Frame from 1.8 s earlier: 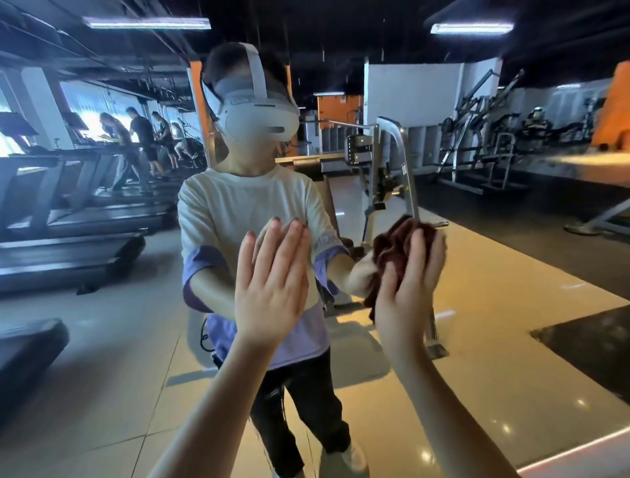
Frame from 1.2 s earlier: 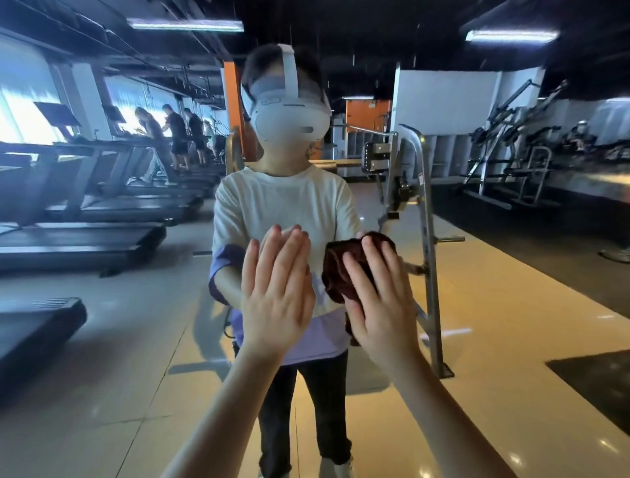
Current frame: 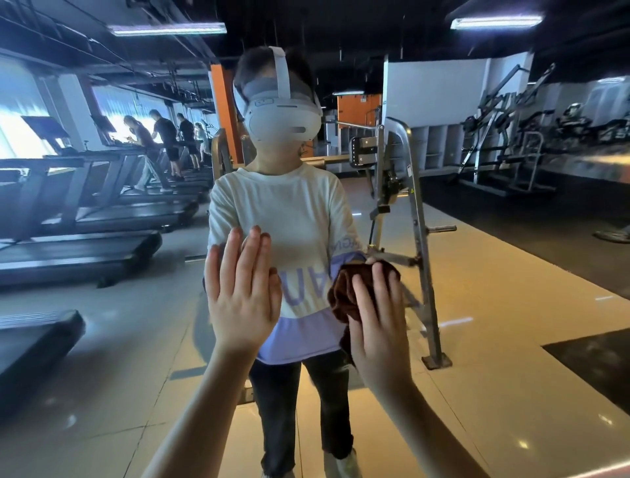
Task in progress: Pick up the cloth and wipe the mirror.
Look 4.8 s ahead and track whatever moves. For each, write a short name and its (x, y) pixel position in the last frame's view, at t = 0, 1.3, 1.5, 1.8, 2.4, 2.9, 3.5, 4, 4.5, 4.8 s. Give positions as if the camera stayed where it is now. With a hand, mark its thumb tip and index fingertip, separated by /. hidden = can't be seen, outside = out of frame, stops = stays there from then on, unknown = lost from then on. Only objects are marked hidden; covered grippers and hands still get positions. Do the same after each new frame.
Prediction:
dark brown cloth: (360, 294) (432, 249) (481, 231) (464, 241) (494, 252) (478, 257) (514, 244) (535, 206) (508, 183) (554, 187)
left hand: (267, 267)/(258, 230) (341, 259)/(336, 226) (342, 258)/(335, 226) (342, 259)/(336, 226) (399, 251)/(399, 216) (402, 249)/(394, 215) (422, 252)/(396, 218) (427, 249)/(398, 221) (441, 216)/(425, 182) (445, 217)/(428, 183)
right hand: (355, 307)/(361, 273) (425, 259)/(425, 228) (477, 235)/(496, 206) (459, 246)/(468, 211) (483, 254)/(506, 227) (467, 273)/(474, 240) (506, 254)/(521, 222) (530, 215)/(543, 187) (494, 200)/(498, 161) (535, 199)/(547, 167)

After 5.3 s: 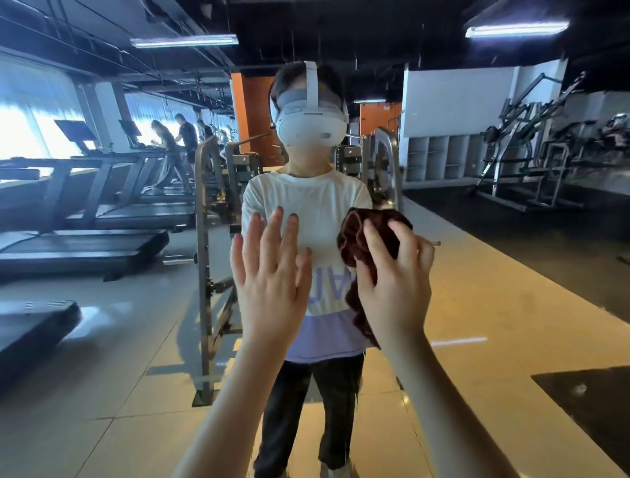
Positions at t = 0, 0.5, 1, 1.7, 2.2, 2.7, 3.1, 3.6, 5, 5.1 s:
dark brown cloth: (373, 246) (402, 277) (415, 289) (414, 249) (471, 235) (499, 236) (528, 231) (538, 216) (548, 246) (562, 237)
left hand: (302, 250)/(286, 214) (312, 260)/(297, 222) (317, 262)/(301, 223) (329, 256)/(320, 222) (363, 252)/(359, 217) (367, 250)/(359, 215) (421, 244)/(421, 210) (421, 244)/(422, 211) (471, 245)/(475, 209) (471, 245)/(473, 210)
right hand: (365, 255)/(369, 224) (398, 269)/(411, 249) (412, 280)/(431, 262) (405, 234)/(421, 213) (466, 219)/(486, 205) (501, 224)/(522, 210) (526, 234)/(540, 208) (530, 221)/(539, 196) (530, 256)/(544, 224) (552, 246)/(566, 215)

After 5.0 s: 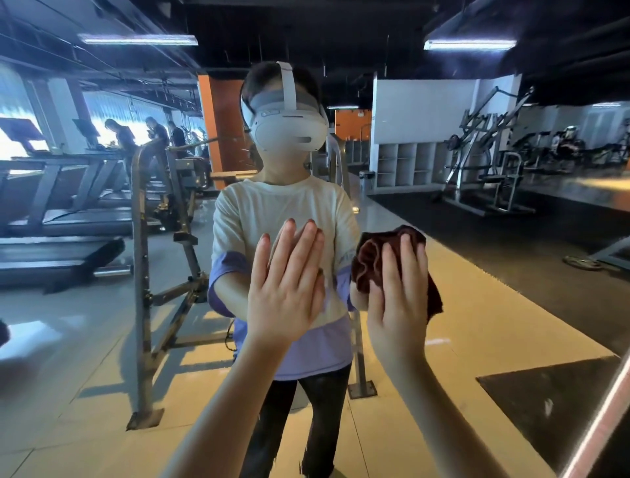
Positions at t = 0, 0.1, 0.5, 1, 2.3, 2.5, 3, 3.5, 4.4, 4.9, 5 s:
dark brown cloth: (394, 266) (410, 256) (393, 301) (420, 260) (456, 251) (500, 230) (453, 293) (431, 327) (469, 260) (493, 234) (485, 238)
left hand: (316, 265)/(314, 227) (315, 266)/(313, 228) (312, 266)/(312, 229) (315, 264)/(312, 228) (368, 262)/(370, 229) (370, 262)/(371, 229) (367, 261)/(370, 229) (370, 262)/(371, 230) (371, 260)/(369, 228) (374, 260)/(369, 229) (380, 257)/(379, 225)
right hand: (378, 276)/(389, 243) (402, 266)/(412, 233) (385, 312)/(392, 281) (415, 268)/(425, 238) (444, 263)/(454, 228) (490, 233)/(515, 204) (434, 300)/(448, 271) (425, 310)/(442, 292) (465, 240)/(480, 211) (521, 195)/(514, 185) (500, 207)/(496, 190)

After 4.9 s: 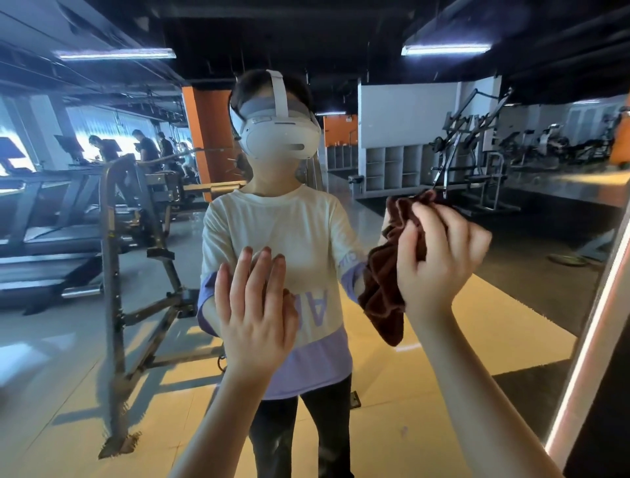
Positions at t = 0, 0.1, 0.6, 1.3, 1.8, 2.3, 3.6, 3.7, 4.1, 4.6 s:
dark brown cloth: (402, 254) (392, 259) (404, 247) (428, 247) (423, 265) (433, 267) (498, 255) (514, 251) (532, 254) (531, 247)
left hand: (280, 287)/(273, 254) (286, 284)/(281, 250) (297, 277)/(299, 242) (308, 275)/(306, 239) (329, 269)/(328, 233) (326, 269)/(327, 232) (365, 266)/(366, 232) (388, 270)/(390, 237) (421, 272)/(422, 240) (418, 275)/(421, 239)
right hand: (424, 214)/(420, 202) (403, 227)/(402, 209) (400, 233)/(401, 207) (413, 243)/(425, 216) (407, 270)/(412, 242) (422, 265)/(418, 243) (491, 249)/(495, 221) (505, 248)/(515, 220) (523, 253)/(535, 224) (515, 249)/(529, 219)

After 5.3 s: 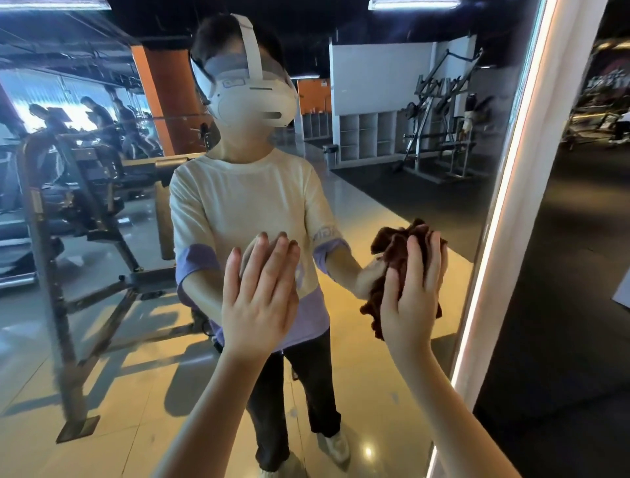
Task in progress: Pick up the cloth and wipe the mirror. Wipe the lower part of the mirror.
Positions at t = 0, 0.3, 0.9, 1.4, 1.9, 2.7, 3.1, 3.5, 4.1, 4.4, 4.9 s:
dark brown cloth: (406, 266) (362, 301) (370, 325) (343, 345) (280, 363) (306, 363) (319, 373) (332, 378) (353, 387) (361, 391) (378, 406)
left hand: (284, 271)/(288, 240) (256, 308)/(254, 282) (254, 316)/(255, 285) (255, 314)/(255, 284) (222, 351)/(223, 324) (220, 347)/(226, 325) (244, 392)/(252, 369) (247, 397)/(252, 370) (250, 397)/(253, 372) (249, 394)/(253, 372) (267, 409)/(281, 389)
right hand: (398, 265)/(413, 237) (350, 303)/(358, 276) (361, 324)/(383, 300) (328, 349)/(346, 320) (264, 374)/(263, 346) (289, 371)/(304, 340) (300, 372)/(319, 345) (326, 375)/(334, 351) (348, 382)/(364, 359) (356, 389)/(377, 365) (380, 394)/(409, 383)

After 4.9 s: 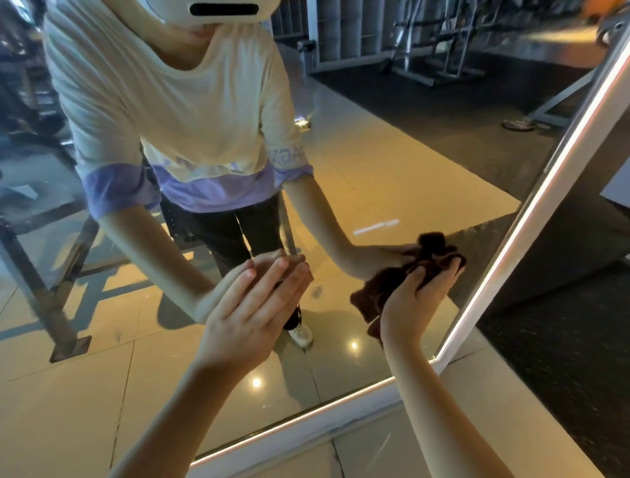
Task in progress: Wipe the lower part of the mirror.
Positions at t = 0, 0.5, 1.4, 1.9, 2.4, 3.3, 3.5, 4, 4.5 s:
dark brown cloth: (413, 284) (406, 278) (354, 284) (323, 339) (318, 311) (323, 334) (319, 321) (356, 298) (313, 323)
left hand: (279, 292)/(298, 262) (278, 296)/(300, 265) (256, 310)/(262, 273) (254, 307)/(261, 279) (255, 308)/(263, 274) (315, 352)/(306, 330) (315, 331)/(300, 318) (266, 322)/(273, 291) (249, 322)/(267, 296)
right hand: (417, 270)/(454, 255) (403, 268)/(440, 248) (332, 286)/(343, 251) (334, 303)/(341, 284) (317, 313)/(339, 279) (339, 311)/(329, 304) (322, 323)/(315, 313) (330, 306)/(363, 287) (308, 325)/(328, 295)

